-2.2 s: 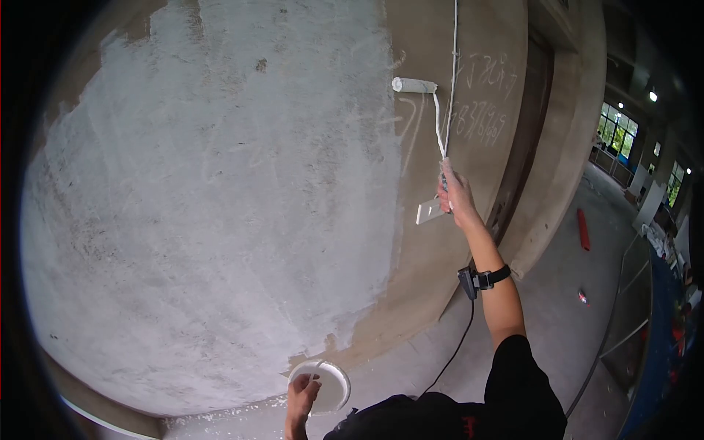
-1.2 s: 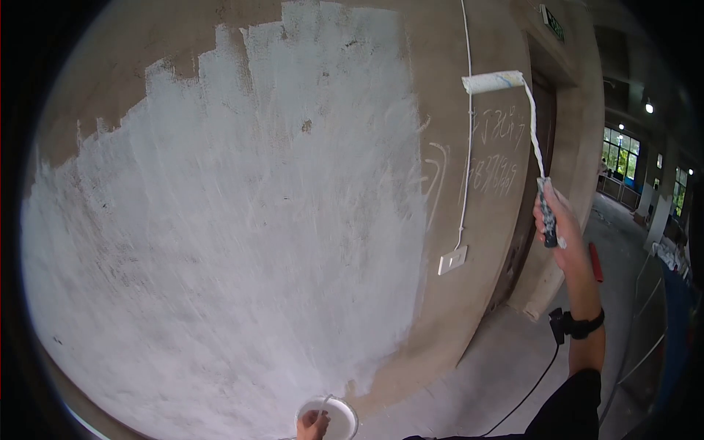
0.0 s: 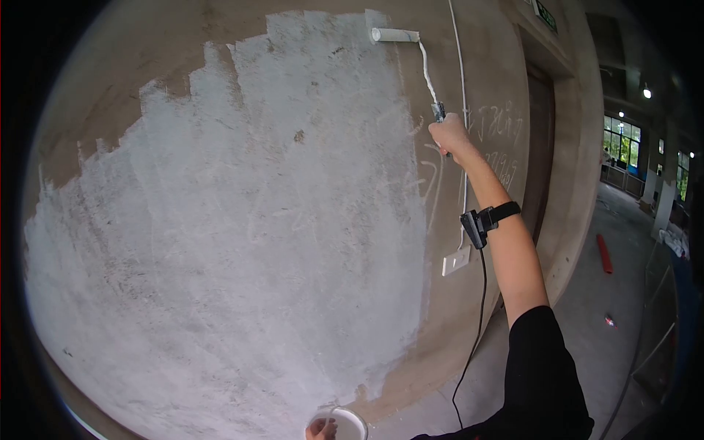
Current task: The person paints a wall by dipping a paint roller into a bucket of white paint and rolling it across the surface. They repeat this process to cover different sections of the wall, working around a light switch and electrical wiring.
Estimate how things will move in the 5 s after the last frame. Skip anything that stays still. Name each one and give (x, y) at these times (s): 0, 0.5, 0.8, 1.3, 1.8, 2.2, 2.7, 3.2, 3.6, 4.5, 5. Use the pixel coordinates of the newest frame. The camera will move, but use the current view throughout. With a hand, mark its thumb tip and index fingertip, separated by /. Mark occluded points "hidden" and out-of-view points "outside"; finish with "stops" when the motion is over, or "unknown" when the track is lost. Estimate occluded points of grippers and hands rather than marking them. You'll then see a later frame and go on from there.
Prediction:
small paint roller: (426, 75) (440, 174) (440, 253) (439, 257) (443, 153) (445, 128) (444, 234) (438, 275) (435, 222) (414, 366) (418, 406)
white paint bucket: (338, 428) (351, 428) (356, 427) (361, 428) (356, 429) (355, 429) (359, 424) (361, 423) (357, 423) (360, 419) (361, 420)
left hand: (331, 419)/(335, 420) (346, 423)/(347, 420) (351, 422)/(352, 419) (354, 424)/(355, 422) (351, 424)/(352, 421) (350, 424)/(351, 421) (354, 420)/(355, 417) stops
right hand: (436, 131)/(437, 134) (446, 226)/(451, 231) (445, 297)/(448, 299) (444, 294)/(444, 306) (445, 190)/(449, 201) (450, 164)/(456, 173) (449, 272)/(454, 276) (442, 307)/(448, 311) (438, 261)/(444, 267) (422, 379)/(430, 381) (448, 409)/(457, 409)

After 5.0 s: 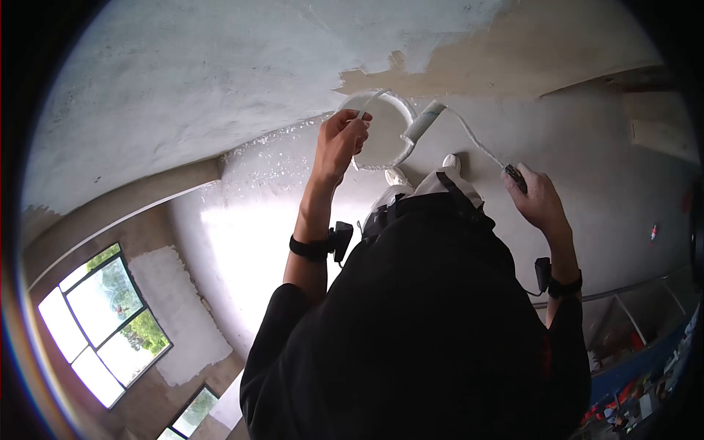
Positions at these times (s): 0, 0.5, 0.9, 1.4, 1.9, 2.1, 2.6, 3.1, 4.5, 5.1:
small paint roller: (471, 134) (412, 129) (402, 121) (403, 118) (402, 115) (403, 114) (401, 116) (413, 116) (415, 124) (418, 123)
white paint bucket: (376, 130) (384, 128) (375, 121) (375, 118) (374, 118) (376, 118) (370, 114) (377, 118) (393, 117) (397, 119)
left hand: (365, 122)/(369, 122) (366, 113)/(370, 123) (367, 113)/(368, 123) (367, 115)/(368, 123) (372, 111)/(371, 118) (371, 110)/(369, 118) (369, 108)/(368, 115) (366, 107)/(368, 115) (379, 103)/(382, 113) (384, 106)/(386, 116)
right hand: (507, 173)/(516, 177) (438, 145)/(445, 144) (429, 138)/(429, 139) (427, 136)/(427, 136) (430, 135)/(430, 133) (428, 134)/(427, 134) (426, 136)/(425, 136) (432, 132)/(450, 138) (441, 145)/(456, 152) (441, 145)/(456, 154)

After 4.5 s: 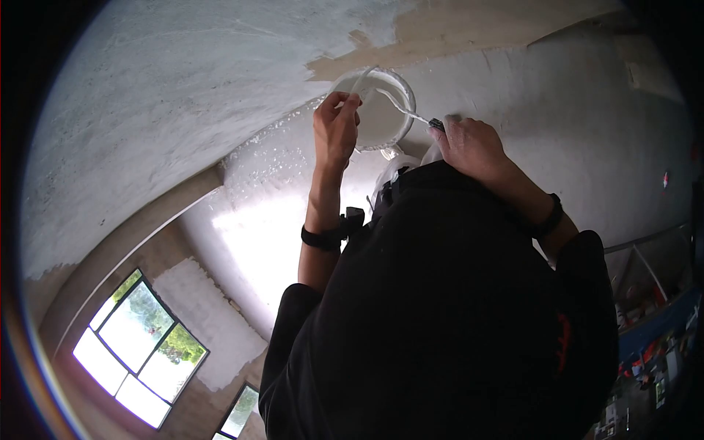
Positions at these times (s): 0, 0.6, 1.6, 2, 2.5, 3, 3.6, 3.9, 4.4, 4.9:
small paint roller: (401, 110) (404, 109) (477, 66) (527, 10) outside outside outside (496, 3) outside hidden
white paint bucket: (373, 109) (378, 111) (362, 117) (358, 120) (351, 124) (352, 125) (354, 123) (352, 122) (355, 122) (360, 120)
left hand: (353, 97)/(360, 107) (360, 99)/(365, 109) (334, 103)/(341, 109) (331, 107)/(338, 112) (325, 114)/(333, 120) (327, 114)/(335, 120) (329, 112)/(338, 117) (330, 113)/(337, 119) (332, 111)/(340, 116) (335, 108)/(343, 115)
right hand: (434, 130)/(454, 135) (434, 131)/(454, 137) (507, 112)/(517, 116) (531, 56)/(532, 64) (516, 11)/(514, 16) (517, 14)/(519, 12) (511, 33)/(516, 31) (503, 42)/(505, 49) (514, 15)/(516, 17) outside

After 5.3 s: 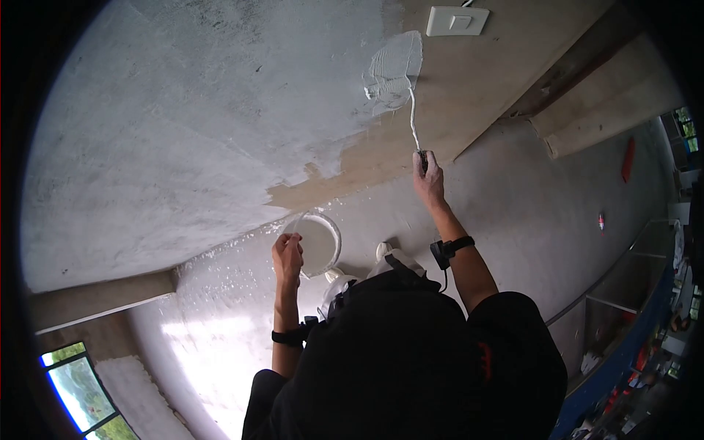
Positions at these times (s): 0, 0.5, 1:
small paint roller: (412, 117) (407, 145) (411, 118)
right hand: (416, 154)/(420, 159) (410, 179)/(415, 180) (415, 165)/(415, 152)

